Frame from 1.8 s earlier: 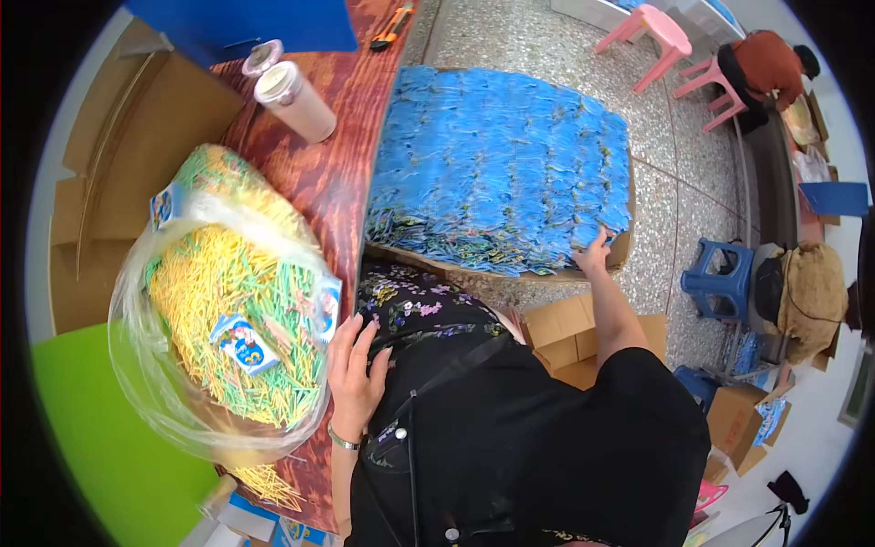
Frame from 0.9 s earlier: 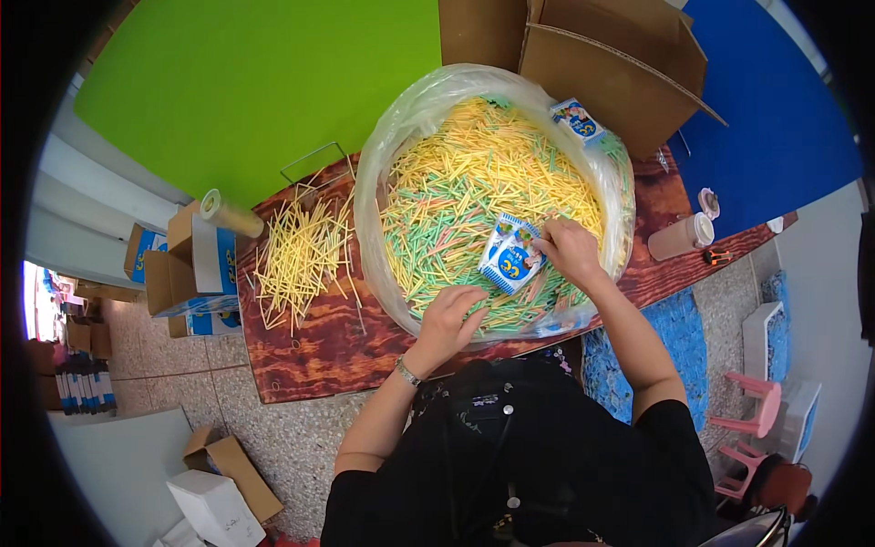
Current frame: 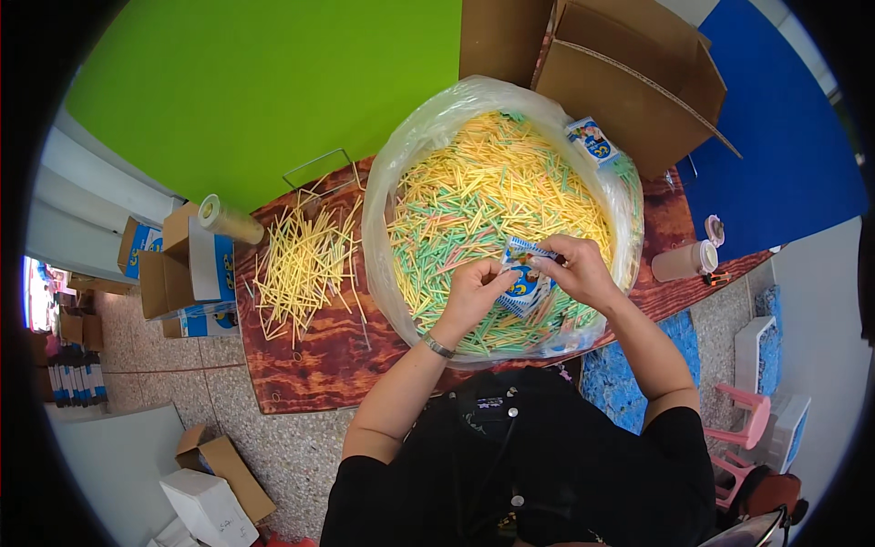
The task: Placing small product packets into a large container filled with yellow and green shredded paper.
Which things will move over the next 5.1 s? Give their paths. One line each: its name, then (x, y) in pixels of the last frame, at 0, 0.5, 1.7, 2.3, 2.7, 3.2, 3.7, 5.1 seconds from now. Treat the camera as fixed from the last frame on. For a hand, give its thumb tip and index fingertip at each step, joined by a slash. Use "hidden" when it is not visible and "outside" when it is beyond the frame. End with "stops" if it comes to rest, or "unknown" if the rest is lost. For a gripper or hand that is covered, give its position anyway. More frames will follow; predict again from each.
blue and white packet: (524, 265) (498, 263) (463, 255) (472, 239) (468, 239) (461, 247) (463, 240) (425, 270)
blue and white packet: hidden (523, 283) (523, 283) (523, 283) (523, 283) (523, 283) (523, 283) (509, 254)
bunch of yellow sticks: hidden hidden hidden (494, 203) (481, 220) (491, 229) hidden hidden
left hand: (512, 274)/(512, 280) (496, 277)/(481, 281) (461, 268)/(458, 275) (465, 253)/(454, 256) (462, 255)/(452, 256) (461, 258)/(451, 255) (453, 251)/(460, 245) (501, 257)/(501, 260)
right hand: (535, 266)/(539, 256) (512, 258)/(506, 245) (481, 126)/(480, 122) (510, 218)/(517, 208) (513, 221)/(511, 212) (519, 231)/(522, 223) (477, 258)/(443, 208) (514, 240)/(520, 229)

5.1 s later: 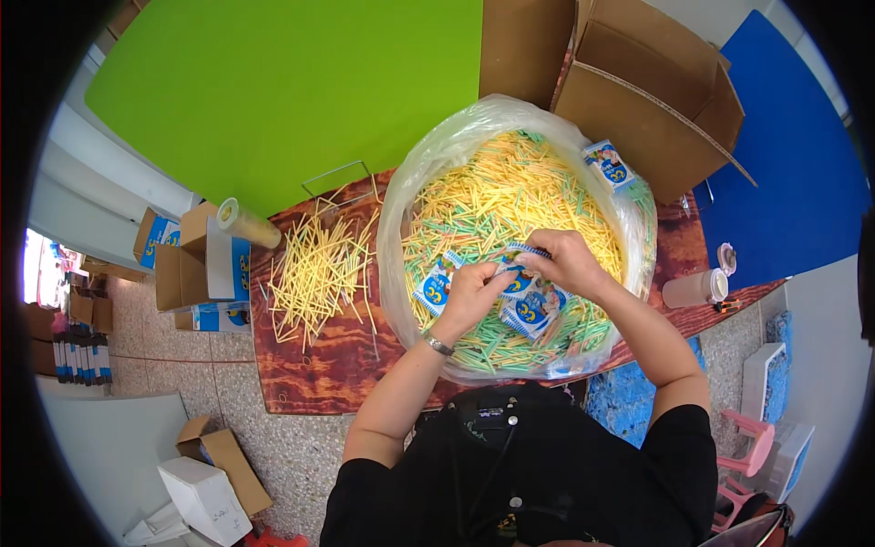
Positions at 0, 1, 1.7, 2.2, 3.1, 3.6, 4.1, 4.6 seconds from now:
blue and white packet: (518, 275) (470, 268) (476, 250) (462, 263) (453, 270) (454, 294) (441, 303) hidden
blue and white packet: (533, 312) (533, 312) (533, 312) (533, 312) (533, 312) (537, 285) (519, 278) (481, 257)
bunch of yellow sticks: hidden hidden (518, 213) (485, 244) hidden hidden hidden hidden
left hand: (510, 277)/(510, 280) (472, 274)/(464, 282) (477, 264)/(464, 263) (475, 279)/(460, 276) (474, 284)/(469, 276) (441, 308)/(433, 298) (514, 282)/(503, 264) (483, 264)/(471, 275)
right hand: (524, 262)/(529, 251) (486, 127)/(483, 118) (527, 225)/(534, 227) (516, 236)/(513, 227) (495, 279)/(443, 250) (555, 280)/(562, 264) (542, 257)/(540, 248) (495, 174)/(490, 171)

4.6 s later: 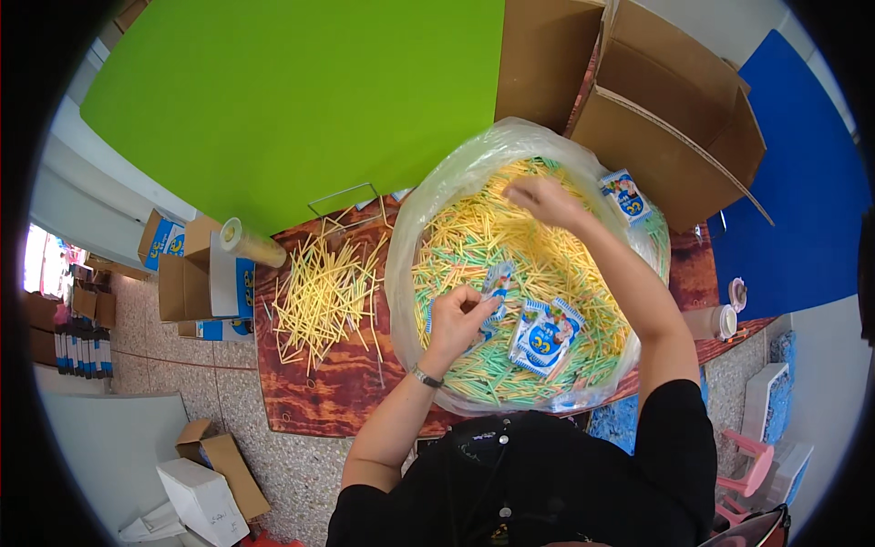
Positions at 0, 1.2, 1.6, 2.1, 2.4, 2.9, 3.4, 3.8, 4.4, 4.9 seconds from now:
blue and white packet: (496, 291) (474, 289) (499, 283) (494, 304) (491, 306) (490, 307) (487, 316) (475, 344) (472, 330) (471, 322)
blue and white packet: hidden (508, 412) (508, 412) (508, 412) (508, 412) (508, 412) (508, 412) (508, 412) (518, 401) (509, 389)
bunch of yellow sticks: hidden (551, 262) (536, 271) (512, 285) (512, 292) (505, 295) hidden hidden hidden hidden
left hand: (498, 299)/(485, 309) (482, 299)/(481, 294) (497, 290)/(506, 281) (494, 313)/(478, 317) (493, 315)/(475, 317) (490, 321)/(473, 322) (489, 325)/(479, 313) (472, 350)/(467, 336) (472, 338)/(471, 323) (485, 355)/(489, 339)
right hand: (514, 204)/(509, 199) (543, 277)/(550, 287) (517, 323)/(520, 335) (542, 299)/(525, 274) (538, 291)/(501, 265) (535, 285)/(503, 266) (508, 310)/(468, 274) (508, 349)/(493, 330) (526, 417)/(517, 408) (539, 402)/(531, 397)

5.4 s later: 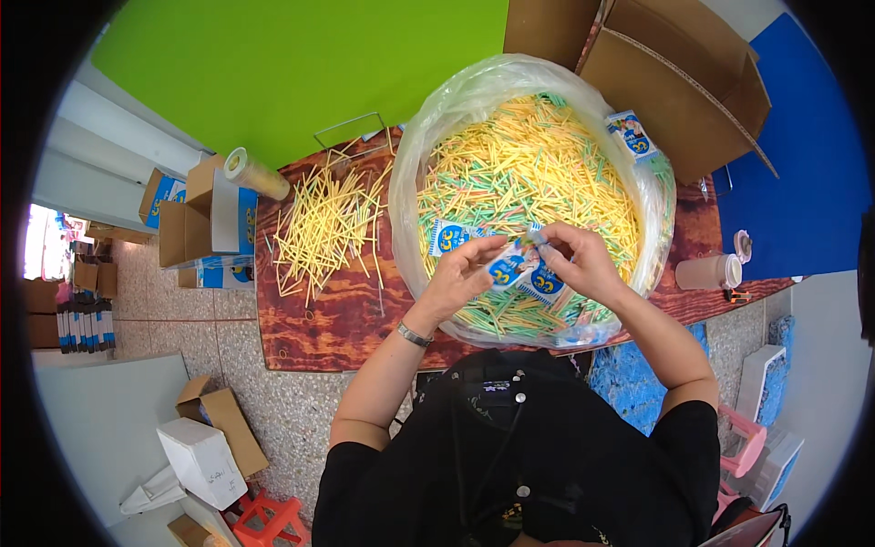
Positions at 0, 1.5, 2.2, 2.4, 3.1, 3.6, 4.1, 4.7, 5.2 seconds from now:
blue and white packet: (513, 264) (487, 238) (486, 222) (504, 155) (509, 204) (500, 224) (509, 234) (495, 244) (463, 263)
bunch of yellow sticks: hidden hidden (563, 185) (534, 221) (555, 223) (534, 212) (522, 221) hidden hidden
left hand: (490, 273)/(506, 239) (484, 248)/(479, 247) (489, 226)/(485, 229) (508, 172)/(500, 178) (503, 214)/(488, 220) (495, 234)/(480, 233) (495, 240)/(491, 228) (480, 250)/(482, 227) (468, 296)/(467, 284)
right hand: (543, 251)/(538, 240) (509, 106)/(504, 93) (565, 183)/(544, 190) (540, 228)/(533, 246) (553, 242)/(559, 250) (544, 230)/(562, 218) (546, 235)/(552, 221) (514, 246)/(489, 195) (489, 278)/(474, 252)

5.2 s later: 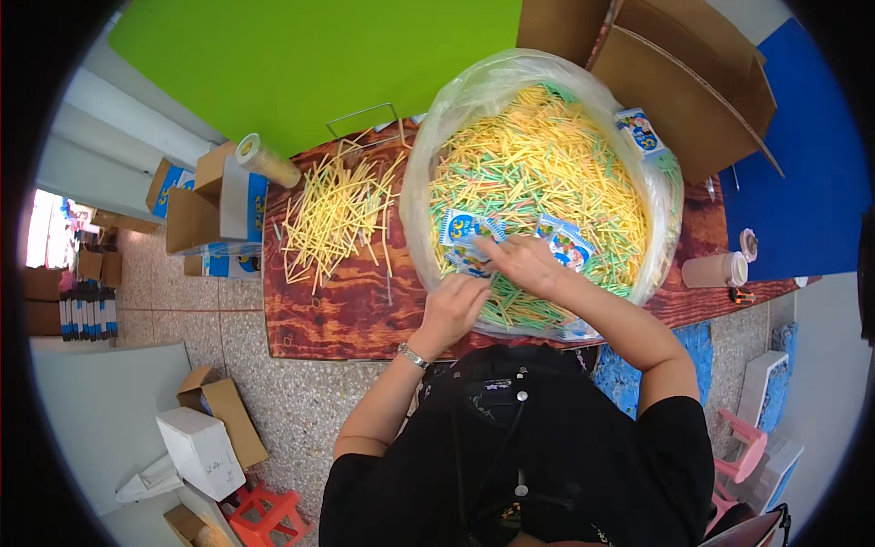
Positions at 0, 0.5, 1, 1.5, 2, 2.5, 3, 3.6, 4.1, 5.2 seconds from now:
blue and white packet: (566, 248) (562, 250) (557, 236) (511, 211) (497, 217) (508, 215) (520, 218) (563, 150) (512, 156) (517, 218)
bunch of yellow sticks: hidden hidden hidden hidden hidden (541, 120) (582, 167) (551, 229) (574, 199) (555, 196)
left hand: (475, 286)/(474, 273) (493, 280)/(491, 267) (547, 244)/(542, 247) (509, 230)/(494, 237) (497, 239)/(488, 243) (508, 235)/(496, 241) (518, 231)/(511, 235) (555, 153)/(562, 151) (512, 164)/(522, 154) (513, 228)/(497, 227)
right hand: (495, 269)/(481, 242) (577, 237)/(584, 225) (560, 228)/(562, 216) (531, 119)/(525, 111) (496, 92)/(494, 81) (554, 127)/(555, 125) (579, 169)/(576, 181) (547, 215)/(537, 226) (567, 189)/(553, 195) (567, 211)/(581, 196)

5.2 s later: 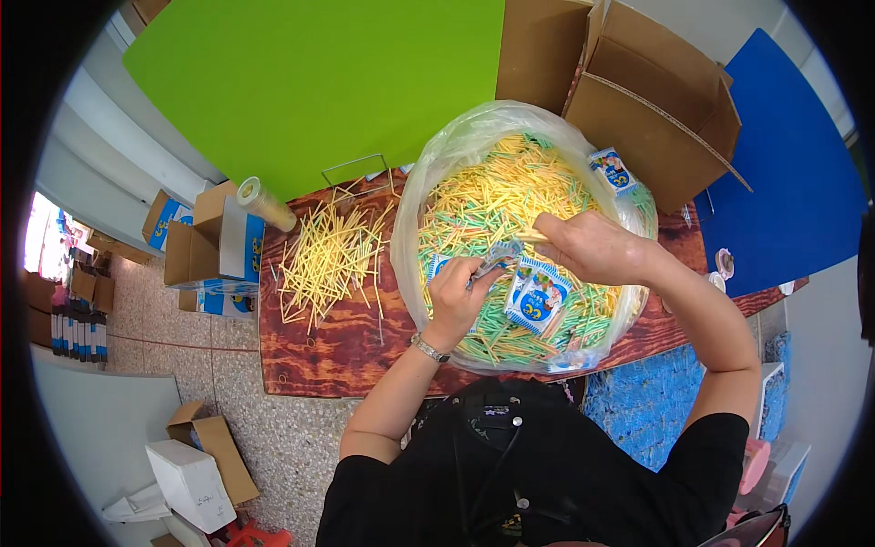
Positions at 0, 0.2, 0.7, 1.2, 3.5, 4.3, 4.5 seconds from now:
blue and white packet: (537, 297) (537, 297) (537, 297) (537, 297) (488, 260) (481, 267) (479, 272)
bunch of yellow sticks: (530, 238) (520, 244) (522, 255) hidden hidden hidden hidden
left hand: (496, 270)/(481, 269) (497, 271)/(479, 268) (487, 274)/(483, 266) (494, 281)/(483, 263) (492, 273)/(475, 286) (480, 276)/(467, 285) (479, 281)/(471, 284)
right hand: (542, 251)/(554, 236) (538, 254)/(548, 240) (546, 261)/(553, 248) (523, 256)/(494, 215) (508, 220)/(504, 215) (491, 136)/(490, 125) (496, 135)/(494, 123)

